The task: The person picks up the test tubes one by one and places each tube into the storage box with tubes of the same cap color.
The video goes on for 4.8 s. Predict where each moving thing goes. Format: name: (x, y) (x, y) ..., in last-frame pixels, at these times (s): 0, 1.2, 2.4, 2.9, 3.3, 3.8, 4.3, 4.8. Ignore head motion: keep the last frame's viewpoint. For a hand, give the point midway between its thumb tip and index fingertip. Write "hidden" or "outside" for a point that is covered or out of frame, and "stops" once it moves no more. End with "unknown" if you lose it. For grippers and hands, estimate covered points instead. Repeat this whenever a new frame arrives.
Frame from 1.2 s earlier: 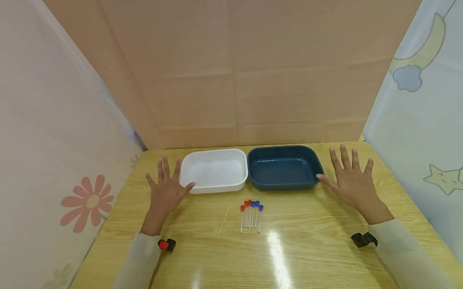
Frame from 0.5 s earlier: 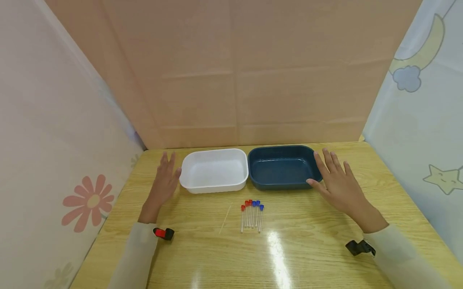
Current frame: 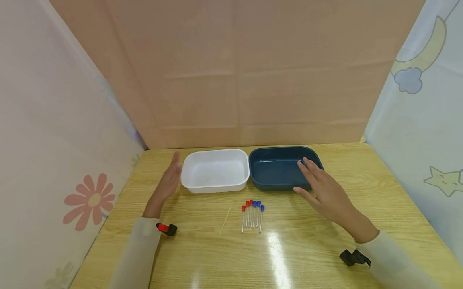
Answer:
clear test tube with blue cap: (261, 219) (261, 219) (261, 219) (261, 219) (261, 219) (261, 217) (262, 215) (263, 209)
left hand: (180, 158) (188, 160) (190, 160) (191, 161) unknown
right hand: (303, 178) (275, 206) (265, 218) unknown

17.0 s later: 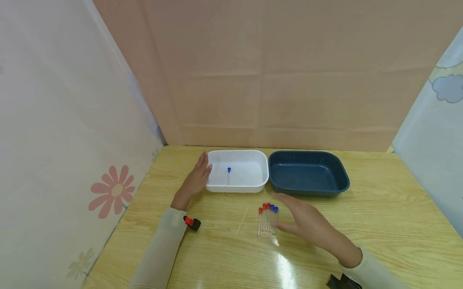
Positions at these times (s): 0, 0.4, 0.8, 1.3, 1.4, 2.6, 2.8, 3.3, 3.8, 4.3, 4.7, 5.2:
clear test tube with blue cap: (275, 221) (275, 221) (275, 221) (275, 221) (275, 221) (275, 222) (275, 222) (275, 219) (274, 220) (272, 220) (268, 219) (264, 216)
right hand: (278, 212) (281, 218) (281, 220) stops

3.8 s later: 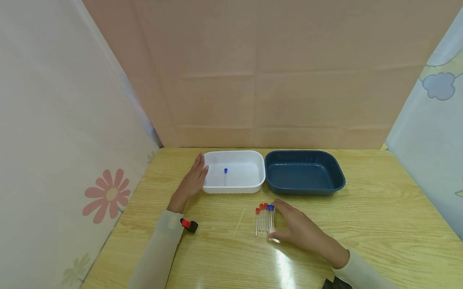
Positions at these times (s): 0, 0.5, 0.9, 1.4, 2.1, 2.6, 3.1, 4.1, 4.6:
clear test tube with blue cap: (271, 220) (269, 220) (265, 219) (261, 216) (258, 209) (255, 203) (252, 197) (247, 185) (243, 179)
right hand: (274, 221) (271, 220) (269, 220) (265, 216) (260, 209) (258, 204) (254, 199) (250, 186) (247, 179)

